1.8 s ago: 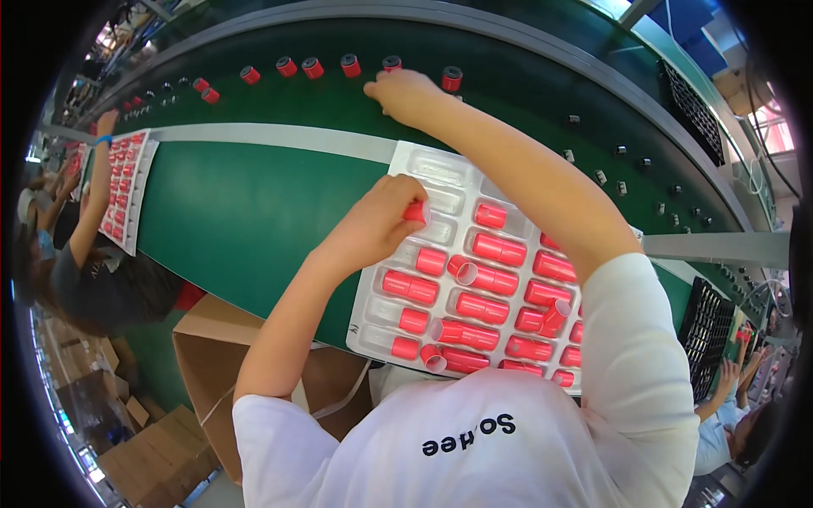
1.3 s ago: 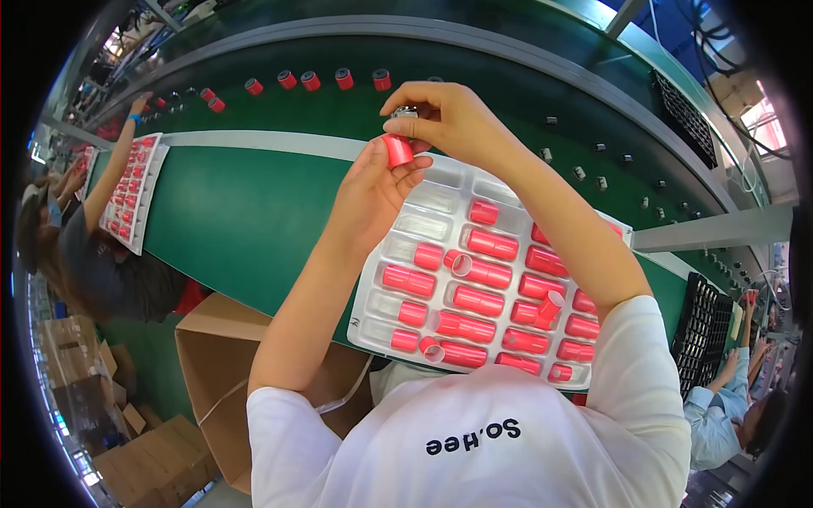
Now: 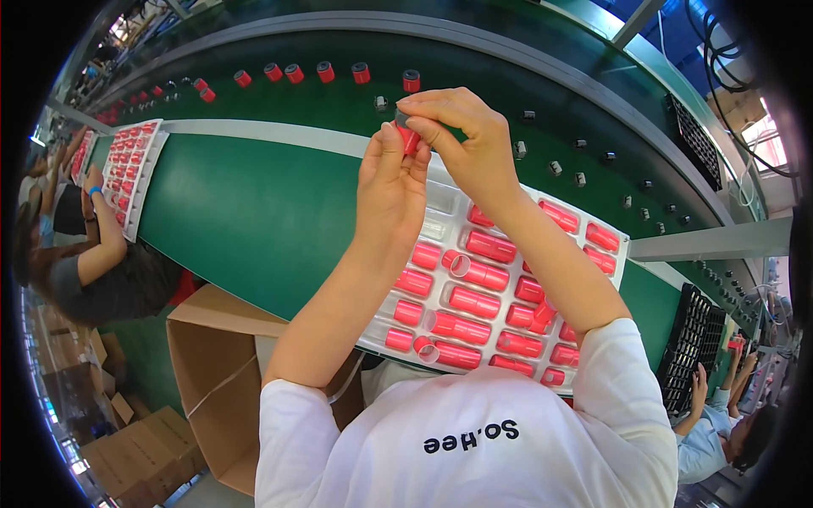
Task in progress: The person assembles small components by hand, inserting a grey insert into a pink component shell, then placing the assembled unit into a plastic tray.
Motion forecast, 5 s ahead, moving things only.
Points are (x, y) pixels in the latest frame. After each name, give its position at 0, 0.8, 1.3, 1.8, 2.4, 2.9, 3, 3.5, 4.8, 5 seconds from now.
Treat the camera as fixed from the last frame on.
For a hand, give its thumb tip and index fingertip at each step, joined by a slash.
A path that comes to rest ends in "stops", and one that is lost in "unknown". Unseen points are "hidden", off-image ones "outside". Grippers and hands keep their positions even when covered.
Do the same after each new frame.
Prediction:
pink shell: (406, 137) (425, 148) hidden hidden (417, 60) stops
grey insert: (404, 118) (423, 128) hidden hidden (416, 52) stops
pink shell: (427, 255) (427, 255) (435, 261) (437, 263) (420, 206) (416, 161) (423, 153) (475, 163) (550, 183) (525, 160)
grey insert: hidden (390, 95) (390, 95) (396, 101) (449, 142) (455, 147) (473, 144) (524, 153) (590, 177) (590, 157)
left hand: (382, 123)/(401, 120) (405, 129)/(421, 133) (433, 269)/(441, 243) (418, 267)/(430, 248) (429, 227)/(432, 198) (405, 156)/(412, 144) (415, 152)/(414, 142) (475, 164)/(465, 147) (556, 196)/(541, 171) (541, 175)/(526, 149)
right hand: (417, 122)/(408, 108) (436, 134)/(430, 118) (420, 90)/(412, 78) (392, 116)/(395, 109) (448, 152)/(433, 133) (450, 166)/(447, 136) (460, 165)/(463, 135) (506, 167)/(503, 138) (566, 190)/(570, 165) (530, 153)/(530, 137)

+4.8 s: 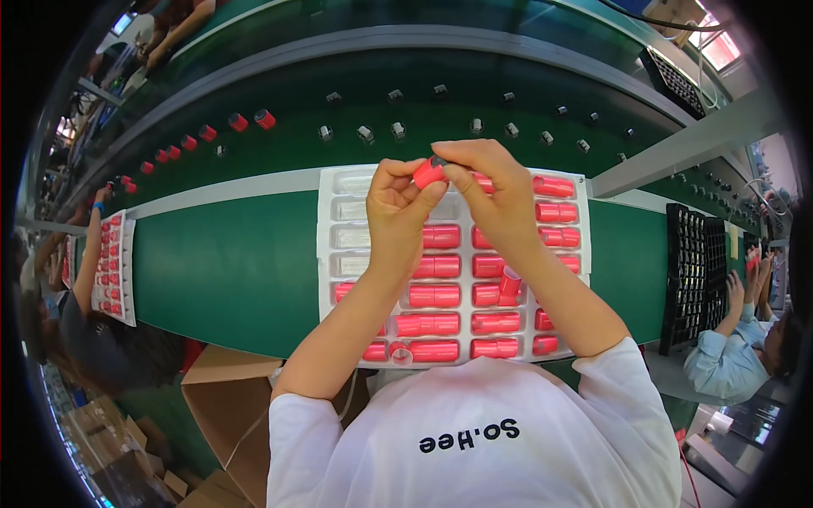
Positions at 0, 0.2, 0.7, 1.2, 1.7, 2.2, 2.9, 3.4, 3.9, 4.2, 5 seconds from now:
pink shell: (427, 175) (405, 159) (364, 138) (310, 113) stops
grey insert: (437, 163) (396, 143) (306, 107) stops
pink shell: hidden hidden (419, 205) (416, 148) (433, 181) (441, 107) hidden hidden (351, 101) stops
grey insert: (398, 130) (398, 130) (419, 121) (446, 111) (446, 159) (445, 97) hidden hidden (347, 93) stops
pink shell: hidden (416, 232) (416, 232) (416, 232) (420, 230) (424, 229) (400, 175) (425, 169) (427, 202) (418, 187) (425, 191)
grey insert: hidden hidden hidden hidden (426, 113) (426, 113) (404, 108) (421, 115) (434, 164) (439, 141) (443, 186)
left hand: (441, 185)/(419, 166) (428, 167)/(406, 147) (412, 216)/(418, 196) (388, 144)/(410, 137) (393, 150)/(443, 171) (448, 231)/(446, 209) (402, 173)/(407, 157) (410, 152)/(432, 141) (409, 170)/(445, 185) (384, 143)/(426, 162) (394, 161)/(413, 173)
right hand: (446, 176)/(441, 149) (413, 148)/(407, 132) (363, 129)/(366, 115) (449, 121)/(456, 111) (455, 176)/(454, 158) (439, 112)/(445, 97) (407, 110)/(399, 97) (425, 134)/(453, 127) (457, 188)/(477, 154) (451, 169)/(436, 132) (446, 201)/(441, 172)

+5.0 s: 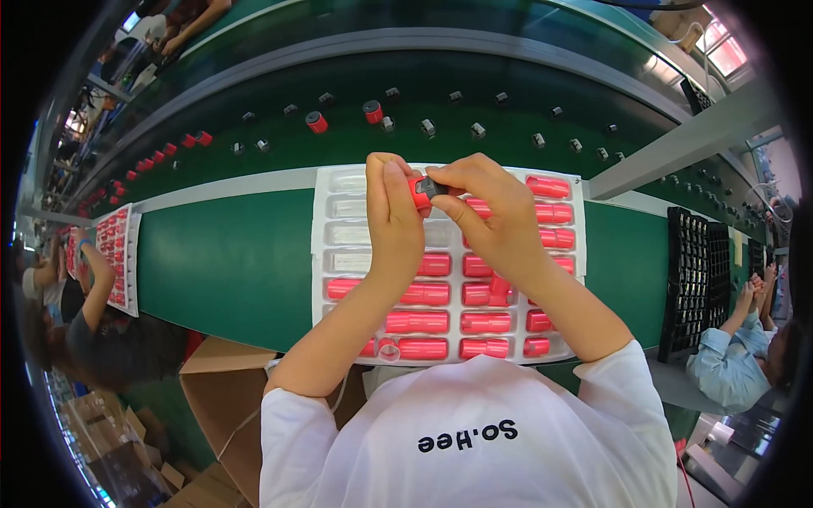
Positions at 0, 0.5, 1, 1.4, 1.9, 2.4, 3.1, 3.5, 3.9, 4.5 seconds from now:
pink shell: (418, 192) (439, 114) (395, 113) (350, 114) stops
grey insert: (433, 187) (442, 106) (395, 105) (349, 107) stops
pink shell: (436, 264) (436, 264) (437, 258) (448, 253) (461, 201) (448, 204) (413, 197) (416, 198) (419, 122) (397, 122)
grey insert: (428, 127) (428, 127) (444, 126) (456, 125) (472, 173) (454, 187) (422, 180) (420, 178) (426, 115) (402, 114)
pink shell: hidden hidden hidden hidden hidden hidden hidden hidden (406, 235) (386, 193)
grey insert: hidden hidden hidden hidden (373, 125) (373, 125) (373, 125) (373, 125) (373, 125) (393, 141)
left hand: (390, 162)/(408, 174) (441, 215)/(431, 187) (431, 264)/(436, 241) (424, 263)/(441, 247) (445, 196)/(459, 184) (437, 204)/(446, 196) (399, 190)/(420, 188) (397, 187)/(421, 184) (414, 242)/(412, 219) (394, 206)/(391, 181)
right hand: (438, 202)/(433, 173) (438, 118)/(436, 103) (389, 127)/(389, 119) (456, 129)/(470, 126) (482, 188)/(476, 167) (466, 200)/(460, 185) (437, 187)/(424, 174) (434, 188)/(423, 175) (419, 127)/(423, 113) (384, 125)/(384, 118)

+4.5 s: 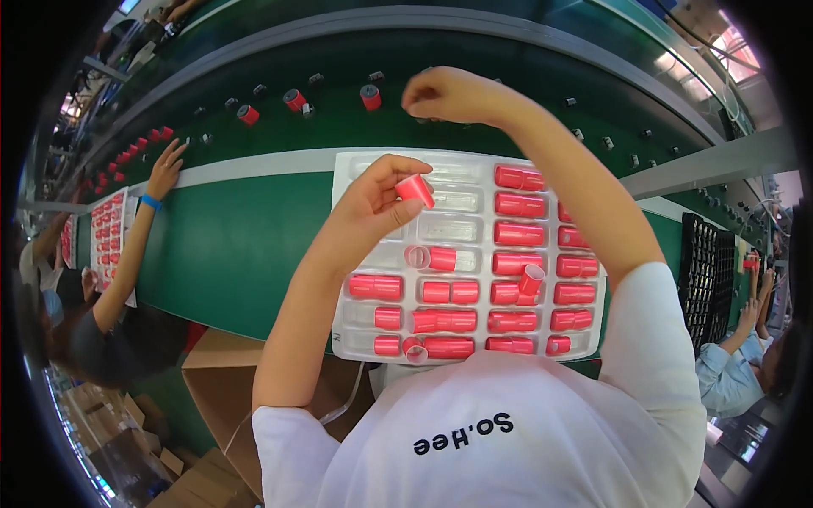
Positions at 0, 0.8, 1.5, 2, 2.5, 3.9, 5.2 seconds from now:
pink shell: (392, 115) (277, 132) stops
grey insert: (397, 107) (271, 127) stops
pink shell: (414, 192) (455, 187) (385, 157) (331, 137) stops
grey insert: (423, 135) (465, 170) (397, 151) (342, 139) stops
pink shell: (442, 258) (434, 268) (430, 274) (442, 205) (450, 177) (469, 168) hidden
grey insert: hidden (462, 120) (462, 120) (442, 111) (540, 182) (483, 144) (438, 83)
pink shell: hidden hidden hidden (443, 261) (443, 261) hidden (444, 224)
grey insert: hidden hidden hidden hidden hidden (460, 113) (419, 104)
left hand: (423, 206)/(418, 179) (436, 183)/(439, 178) (426, 286)/(433, 259) (435, 198)/(450, 189) (420, 156)/(443, 146) (448, 149)/(450, 161) (438, 230)/(426, 223)
right hand: (405, 115)/(403, 108) (478, 192)/(471, 172) (424, 130)/(430, 108) (434, 116)/(433, 105) (505, 190)/(507, 157) (482, 159)/(478, 146) (414, 114)/(415, 105)

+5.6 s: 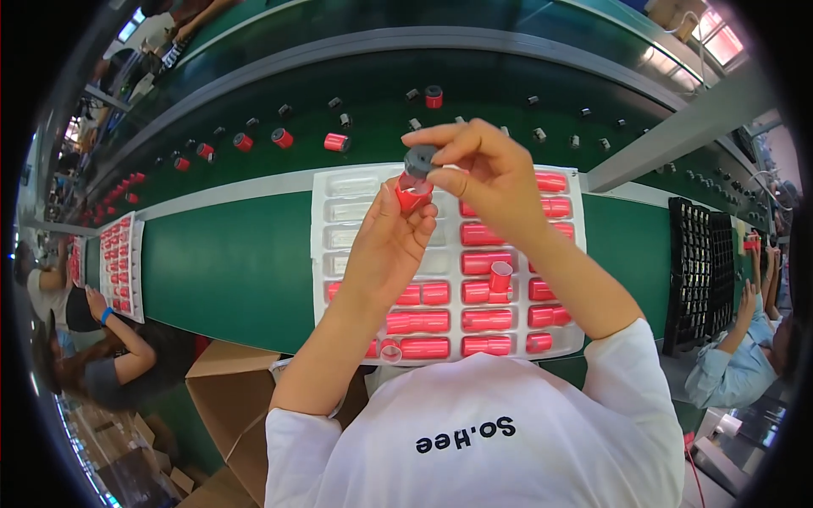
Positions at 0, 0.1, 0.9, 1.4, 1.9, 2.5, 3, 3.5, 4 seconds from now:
pink shell: (412, 194) (422, 197) (403, 197) (417, 150) (430, 103) stops
grey insert: (420, 161) (430, 175) (405, 179) (417, 138) (431, 96) stops
pink shell: (434, 292) (434, 292) (434, 292) (434, 295) (436, 290) (454, 265) (445, 248) (452, 218) hidden
grey insert: (414, 124) (414, 124) (414, 124) (414, 124) (370, 125) (498, 232) (472, 247) (463, 205) hidden
pink shell: hidden hidden hidden hidden hidden hidden (490, 193) (488, 181) (486, 174)
left hand: (379, 185)/(412, 176) (385, 182)/(421, 174) (381, 186)/(407, 189) (437, 301)/(446, 275) (421, 298)/(429, 280) (459, 283)/(464, 260) (450, 254)/(444, 227) (462, 217)/(450, 196) (485, 189)/(488, 165)
right hand: (433, 177)/(442, 163) (439, 188)/(448, 176) (426, 187)/(414, 170) (434, 102)/(439, 90) (369, 135)/(365, 128) (483, 227)/(491, 219) (473, 242)/(465, 229) (467, 205)/(462, 189) (454, 108)/(459, 97)

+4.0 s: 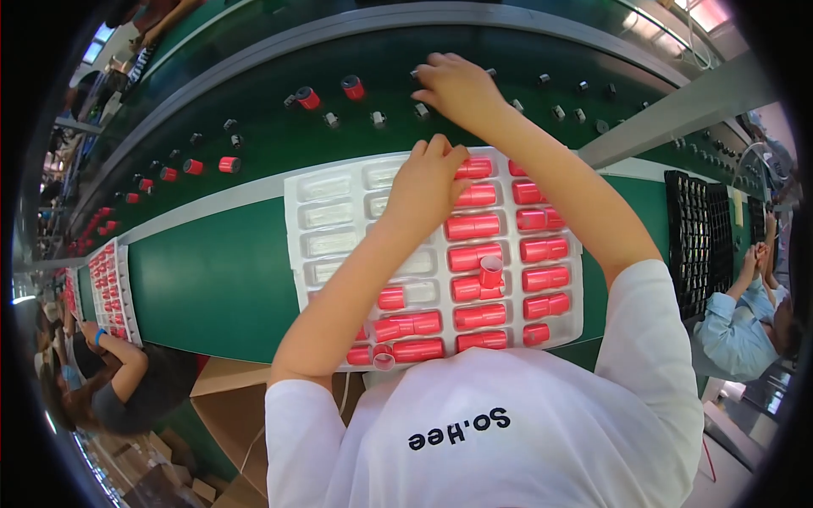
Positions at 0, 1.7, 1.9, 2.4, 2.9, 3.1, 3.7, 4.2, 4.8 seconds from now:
pink shell: (457, 166) (389, 220) (366, 184) (323, 164) (287, 149) (275, 144) stops
grey insert: (422, 112) (400, 198) (365, 171) (320, 154) (282, 142) (269, 138) stops
pink shell: (391, 297) (391, 297) (391, 297) (388, 302) (342, 228) (354, 222) (371, 222) (383, 230) (385, 206)
grey insert: (377, 119) (377, 119) (377, 119) (339, 146) (301, 176) (326, 217) (367, 212) (368, 216) (374, 189)
left hand: (459, 182)/(459, 155) (377, 222)/(381, 205) (358, 198)/(356, 187) (372, 314)/(380, 293) (294, 245)/(319, 230) (301, 241)/(331, 218) (325, 252)/(337, 231) (344, 237)/(356, 229) (359, 197)/(363, 196)
right hand: (417, 94)/(422, 81) (414, 216)/(411, 209) (371, 185)/(365, 169) (293, 135)/(289, 120) (301, 187)/(294, 171) (337, 230)/(329, 201) (375, 229)/(382, 211) (384, 223)/(378, 212) (385, 198)/(387, 180)

